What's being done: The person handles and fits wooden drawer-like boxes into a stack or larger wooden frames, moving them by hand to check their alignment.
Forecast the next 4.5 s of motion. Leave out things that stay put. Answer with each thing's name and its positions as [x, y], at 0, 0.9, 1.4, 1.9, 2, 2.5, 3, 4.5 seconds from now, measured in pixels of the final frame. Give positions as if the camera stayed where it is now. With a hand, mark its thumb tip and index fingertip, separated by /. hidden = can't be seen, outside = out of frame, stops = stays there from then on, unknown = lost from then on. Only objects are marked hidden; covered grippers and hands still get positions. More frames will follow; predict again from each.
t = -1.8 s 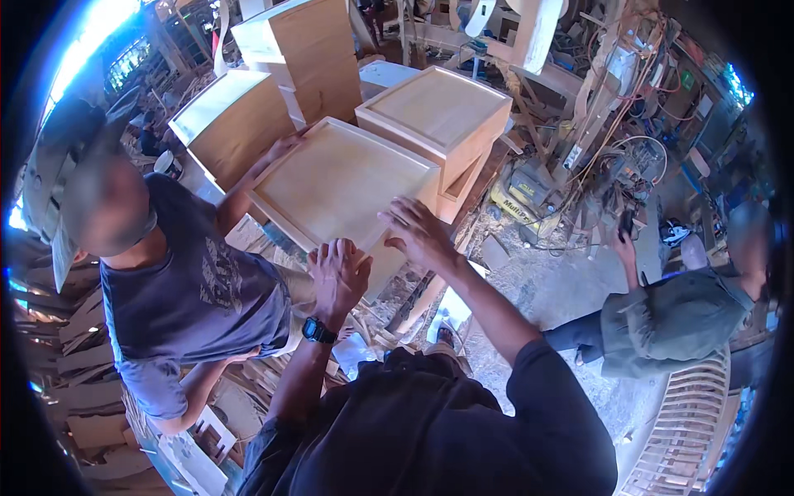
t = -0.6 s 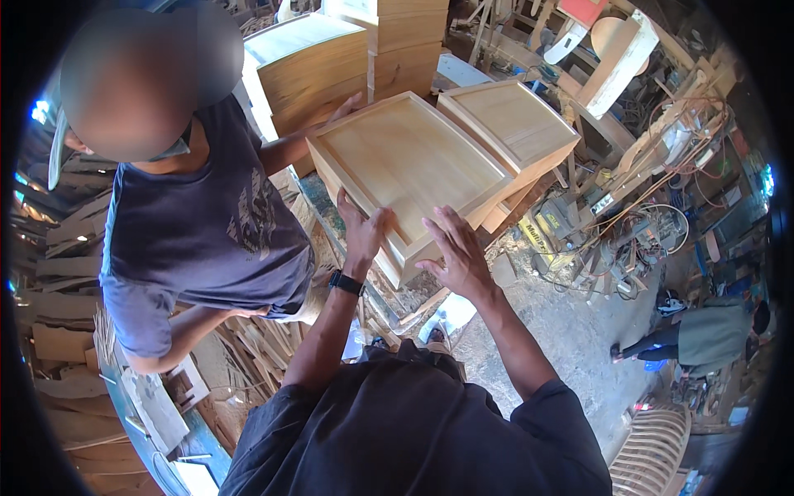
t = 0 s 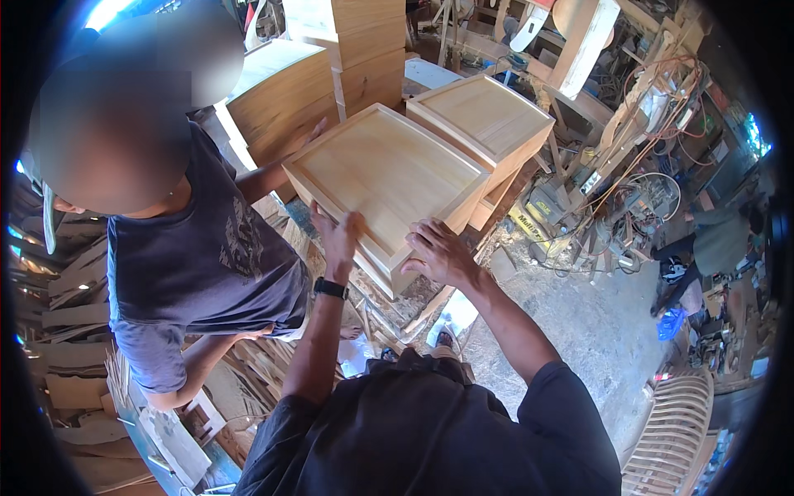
left hand: [352, 212]/[313, 200] [342, 201]/[308, 188] [342, 202]/[308, 189] [340, 202]/[306, 188] [342, 202]/[308, 188] [343, 202]/[307, 189] [340, 204]/[307, 191] [323, 178]/[295, 166]
right hand: [403, 271]/[410, 240] [412, 243]/[425, 206] [441, 220]/[466, 187] [433, 232]/[462, 202] [428, 240]/[457, 207] [400, 276]/[406, 241] [389, 279]/[392, 250] [371, 252]/[371, 244]

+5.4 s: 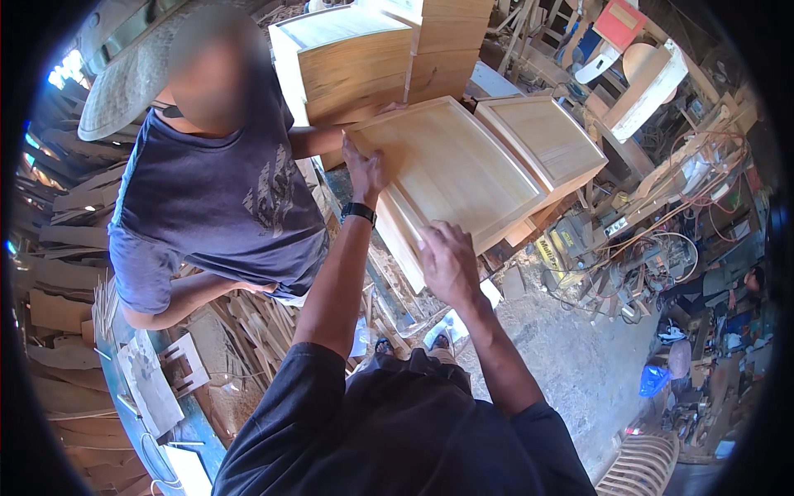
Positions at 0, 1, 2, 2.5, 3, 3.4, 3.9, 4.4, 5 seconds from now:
left hand: [378, 151]/[350, 130] [377, 151]/[349, 130] [376, 152]/[349, 133] [376, 152]/[349, 133] [372, 154]/[347, 134] [398, 179]/[363, 150] [394, 175]/[357, 152] [393, 172]/[356, 145] [363, 128]/[361, 127]
right hand: [423, 244]/[424, 231] [416, 242]/[419, 233] [417, 251]/[418, 242] [463, 262]/[463, 246] [493, 260]/[486, 231] [490, 262]/[489, 237] [459, 263]/[473, 238] [464, 265]/[478, 235] [467, 260]/[484, 235]

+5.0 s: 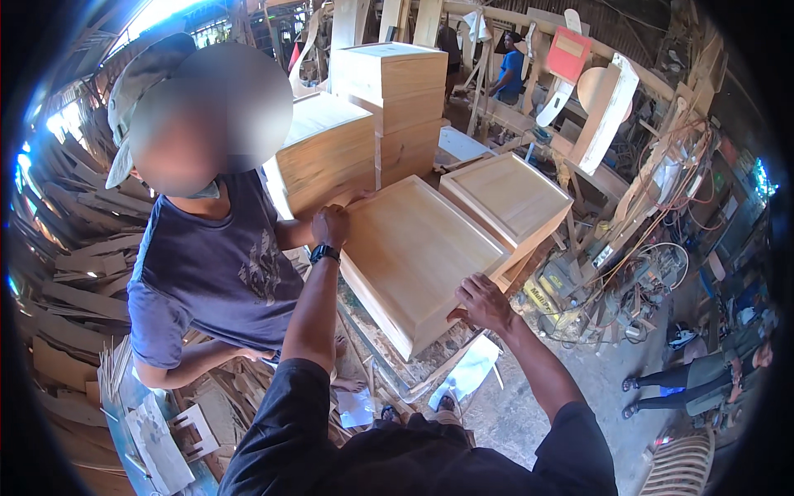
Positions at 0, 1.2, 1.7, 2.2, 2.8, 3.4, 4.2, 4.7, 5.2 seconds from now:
sliding wooden box lid: [417, 248] [417, 248] [417, 248] [417, 248] [417, 248] [417, 248] [417, 252] [433, 261] [432, 270]
left hand: [340, 210]/[338, 209] [357, 206]/[346, 212] [358, 206]/[348, 212] [357, 208]/[341, 213] [358, 208]/[345, 215] [360, 211]/[351, 205] [437, 322]/[421, 307] [428, 319]/[419, 310] [430, 323]/[418, 317]
right hand: [446, 319]/[458, 294] [458, 318]/[463, 300] [456, 316]/[463, 296] [455, 318]/[458, 297] [455, 316]/[459, 301] [460, 314]/[461, 293] [472, 293]/[472, 272] [472, 283]/[472, 275] [472, 301]/[472, 282]

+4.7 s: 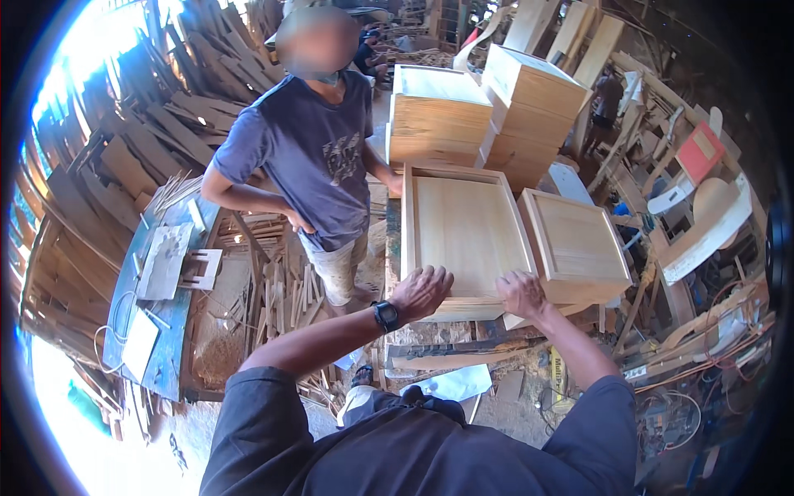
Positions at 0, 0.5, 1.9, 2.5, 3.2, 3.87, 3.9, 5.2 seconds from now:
sliding wooden box lid: [469, 234] [461, 236] [464, 235] [466, 237] [469, 271] [481, 296] [483, 298] [480, 259]
left hand: [441, 290]/[439, 277] [439, 293]/[433, 280] [454, 200]/[445, 181] [412, 217]/[408, 195] [405, 217]/[405, 197] [407, 211]/[416, 200] [408, 211]/[417, 199] [412, 205]/[393, 188]
right hand: [499, 291]/[503, 283] [487, 303]/[497, 286] [463, 289]/[462, 285] [462, 294]/[460, 288] [457, 341]/[456, 337] [454, 377]/[458, 371] [453, 377]/[459, 372] [450, 325]/[469, 324]

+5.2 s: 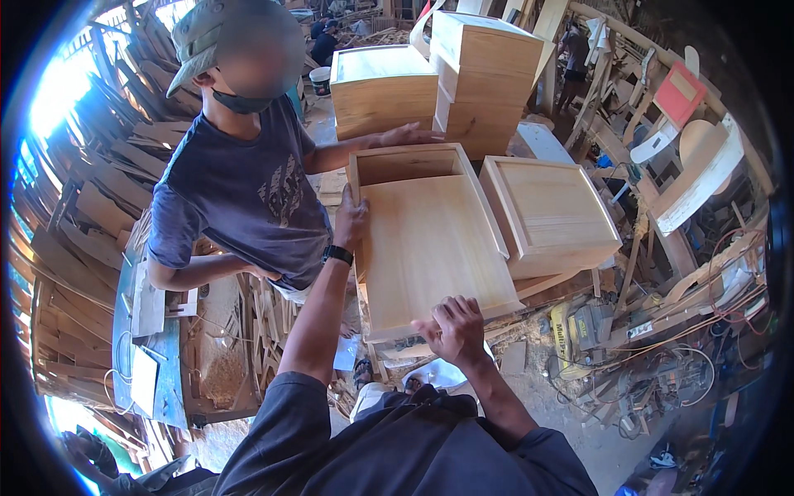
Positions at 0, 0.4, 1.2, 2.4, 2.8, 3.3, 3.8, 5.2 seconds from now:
sliding wooden box lid: [433, 250] [438, 257] [436, 273] [503, 378] [579, 390] [596, 419] [597, 401] [601, 387]
left hand: [367, 197]/[347, 182] [371, 196]/[360, 187] [369, 198]/[362, 190] [405, 227]/[400, 228] [483, 347]/[501, 339] [467, 350]/[486, 338] [439, 251]/[443, 256] [435, 260]/[439, 261]
right hand: [417, 323]/[439, 319] [409, 345]/[437, 330] [413, 368]/[444, 353] [523, 454]/[524, 424] [494, 413]/[500, 403] [493, 410]/[499, 404] [495, 403]/[503, 399] [501, 398]/[503, 393]

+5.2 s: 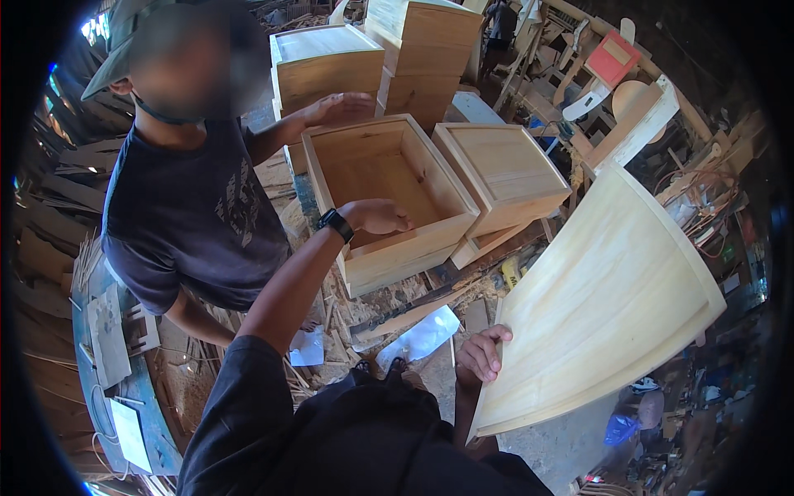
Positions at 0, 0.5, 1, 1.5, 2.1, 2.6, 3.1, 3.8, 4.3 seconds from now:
sliding wooden box lid: [595, 310] [527, 269] [496, 292] [497, 305] [511, 296] [535, 298] [460, 312] [451, 312] [465, 295]
left hand: [407, 228]/[409, 229] [394, 213]/[398, 207] [385, 203]/[390, 200] [389, 209]/[394, 206] [424, 201]/[430, 213] [457, 177]/[460, 169] [405, 223]/[404, 221] [402, 234]/[404, 230] [373, 170]/[394, 189]
right hand: [508, 343]/[511, 336] [517, 345]/[507, 319] [521, 366]/[517, 339] [531, 374]/[528, 346] [549, 374]/[548, 345] [562, 382]/[560, 350] [511, 374]/[506, 348] [503, 372]/[500, 345] [519, 368]/[516, 333]

